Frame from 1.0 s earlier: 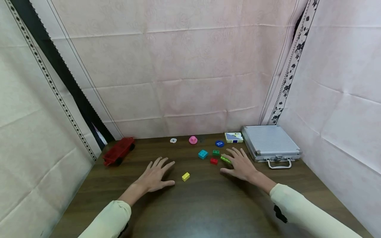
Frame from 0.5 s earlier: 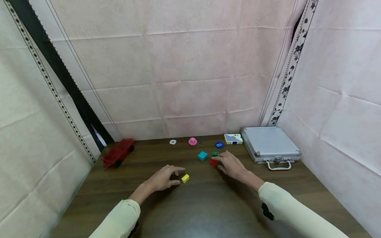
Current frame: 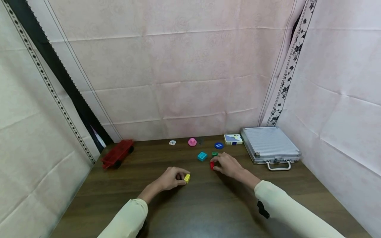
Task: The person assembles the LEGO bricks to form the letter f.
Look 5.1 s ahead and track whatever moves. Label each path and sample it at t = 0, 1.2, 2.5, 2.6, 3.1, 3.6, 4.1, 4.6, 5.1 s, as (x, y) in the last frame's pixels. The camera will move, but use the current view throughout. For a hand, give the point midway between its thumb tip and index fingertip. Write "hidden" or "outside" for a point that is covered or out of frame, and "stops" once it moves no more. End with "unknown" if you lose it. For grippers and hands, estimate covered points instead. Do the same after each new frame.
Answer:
small red LEGO brick: (212, 165) (194, 172) (191, 174) stops
right hand: (212, 165) (192, 173) (188, 175) (189, 175) (188, 176) (201, 166) (221, 158) stops

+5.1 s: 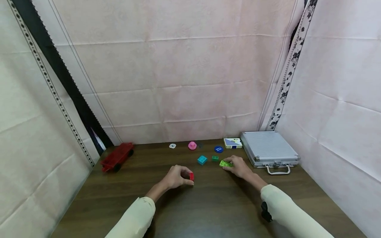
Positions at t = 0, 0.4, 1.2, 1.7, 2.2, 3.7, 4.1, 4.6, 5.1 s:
long lime green LEGO brick: (226, 164) (224, 165) (201, 173) (194, 175) stops
right hand: (222, 164) (219, 165) (196, 173) (189, 175) (188, 176) (197, 165) (212, 157) stops

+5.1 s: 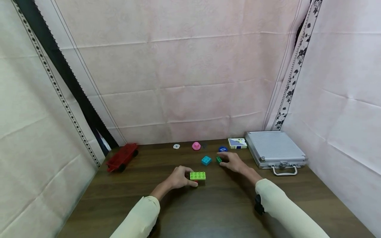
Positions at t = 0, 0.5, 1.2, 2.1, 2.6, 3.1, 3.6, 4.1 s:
small dark green LEGO brick: (219, 160) (218, 163) (209, 162) (196, 172) stops
right hand: (217, 158) (215, 162) (206, 163) (193, 172) (192, 174) (192, 175) (194, 172) (204, 161)

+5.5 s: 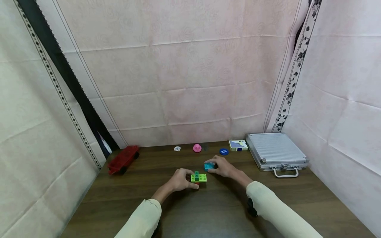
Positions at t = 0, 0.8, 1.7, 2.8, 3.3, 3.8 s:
square turquoise LEGO brick: (209, 166) (208, 163) (200, 171) (200, 172) (200, 173) (202, 171)
right hand: (205, 167) (204, 163) (196, 172) (196, 173) (201, 173) (202, 170)

